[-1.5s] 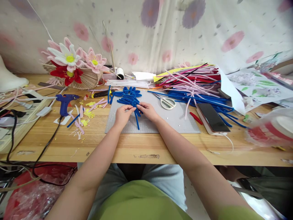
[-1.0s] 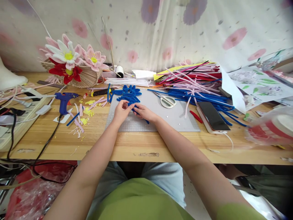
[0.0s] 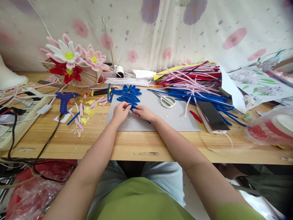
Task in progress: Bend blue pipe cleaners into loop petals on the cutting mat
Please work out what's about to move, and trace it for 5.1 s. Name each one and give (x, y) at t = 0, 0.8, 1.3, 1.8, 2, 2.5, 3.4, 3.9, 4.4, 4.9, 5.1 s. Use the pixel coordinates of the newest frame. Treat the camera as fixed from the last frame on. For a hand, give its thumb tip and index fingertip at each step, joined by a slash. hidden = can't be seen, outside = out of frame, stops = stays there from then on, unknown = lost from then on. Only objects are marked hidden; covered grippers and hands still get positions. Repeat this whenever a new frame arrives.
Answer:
left hand: (131, 106)/(130, 108) (132, 102)/(133, 102) (133, 104)/(133, 104) (133, 104)/(133, 105) (134, 105)/(133, 106) (134, 105)/(133, 106) (131, 107)/(129, 109) (130, 102)/(128, 111) (131, 106)/(128, 110) (131, 104)/(129, 111) (132, 104)/(131, 109)

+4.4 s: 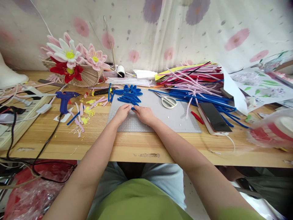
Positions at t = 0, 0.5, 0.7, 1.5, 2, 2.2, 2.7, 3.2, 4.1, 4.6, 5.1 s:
left hand: (132, 106)/(129, 110) (132, 104)/(129, 111) (133, 104)/(132, 109) (131, 103)/(130, 110) (127, 99)/(128, 107) (130, 103)/(129, 107) (134, 107)/(131, 107) (132, 101)/(131, 107) (132, 101)/(130, 107) (132, 105)/(129, 108) (132, 104)/(128, 108)
right hand: (133, 110)/(133, 112) (133, 111)/(134, 114) (134, 110)/(134, 114) (131, 109)/(132, 114) (131, 109)/(133, 115) (132, 109)/(134, 115) (134, 111)/(137, 116) (136, 107)/(132, 103) (133, 109)/(134, 112) stops

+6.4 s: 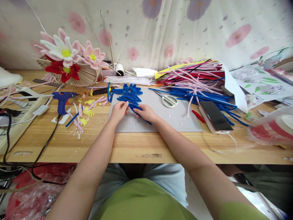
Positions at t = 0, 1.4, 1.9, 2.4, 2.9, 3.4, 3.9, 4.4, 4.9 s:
left hand: (131, 102)/(129, 106) (133, 104)/(128, 108) (134, 104)/(132, 104) (132, 103)/(129, 105) (134, 101)/(138, 103) (140, 106)/(140, 108) (138, 109)/(142, 110) (141, 110)/(143, 113) (138, 107)/(141, 110)
right hand: (133, 110)/(135, 113) (135, 110)/(135, 110) (134, 113)/(135, 112) (131, 110)/(132, 113) (130, 110)/(132, 117) (137, 103)/(138, 105) (138, 104)/(140, 105) (139, 101)/(140, 106) (142, 98)/(145, 104)

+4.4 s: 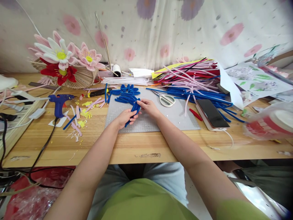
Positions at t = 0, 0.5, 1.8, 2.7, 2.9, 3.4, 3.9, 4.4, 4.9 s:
blue pipe cleaner petal: (136, 109) (137, 106) (136, 107) (136, 104) (137, 104) (137, 103) (136, 103) (138, 107) (137, 105)
right hand: (137, 101)/(138, 106) (139, 98)/(142, 104) (134, 103)/(137, 109) (133, 105)/(131, 108) (133, 106)/(133, 109) (133, 106)/(133, 109) (135, 101)/(136, 107) (139, 97)/(144, 103) (133, 103)/(137, 108)

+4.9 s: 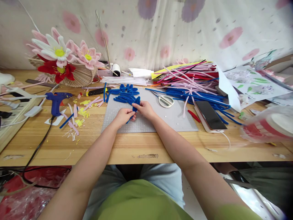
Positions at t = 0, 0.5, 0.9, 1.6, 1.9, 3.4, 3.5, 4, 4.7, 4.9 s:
left hand: (137, 113)/(137, 114) (135, 110)/(135, 112) (137, 111)/(137, 111) (135, 109)/(137, 110) (133, 108)/(135, 109) (130, 106)/(132, 108) (129, 105)/(130, 107) (133, 106)/(134, 110) (136, 112)/(137, 111) (136, 111)/(137, 111)
right hand: (131, 104)/(136, 109) (130, 106)/(133, 109) (131, 105)/(136, 108) (131, 105)/(135, 108) (132, 102)/(130, 104) (132, 109)/(132, 112) (131, 108)/(132, 112) (132, 104)/(136, 107) (135, 110)/(136, 107) (135, 110)/(136, 108)

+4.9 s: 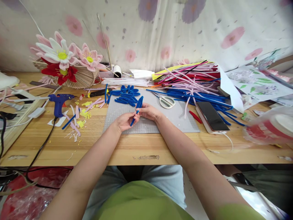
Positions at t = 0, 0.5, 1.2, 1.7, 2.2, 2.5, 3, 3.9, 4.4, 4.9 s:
blue pipe cleaner petal: (139, 105) (139, 103) (139, 105) (139, 104) (135, 100) (134, 101) (134, 104) (132, 103) (136, 103) (137, 102)
left hand: (137, 112)/(138, 112) (137, 108)/(137, 110) (136, 110)/(136, 113) (136, 109)/(136, 112) (132, 106)/(133, 109) (132, 106)/(133, 109) (133, 110)/(135, 109) (134, 108)/(133, 108) (134, 109)/(135, 109) (135, 110)/(136, 108)
right hand: (136, 110)/(137, 109) (134, 106)/(137, 107) (135, 104)/(137, 106) (134, 103)/(137, 106) (131, 107)/(137, 113) (130, 108)/(135, 114) (136, 108)/(138, 111) (134, 108)/(139, 111) (134, 107)/(136, 108) (135, 105)/(138, 107)

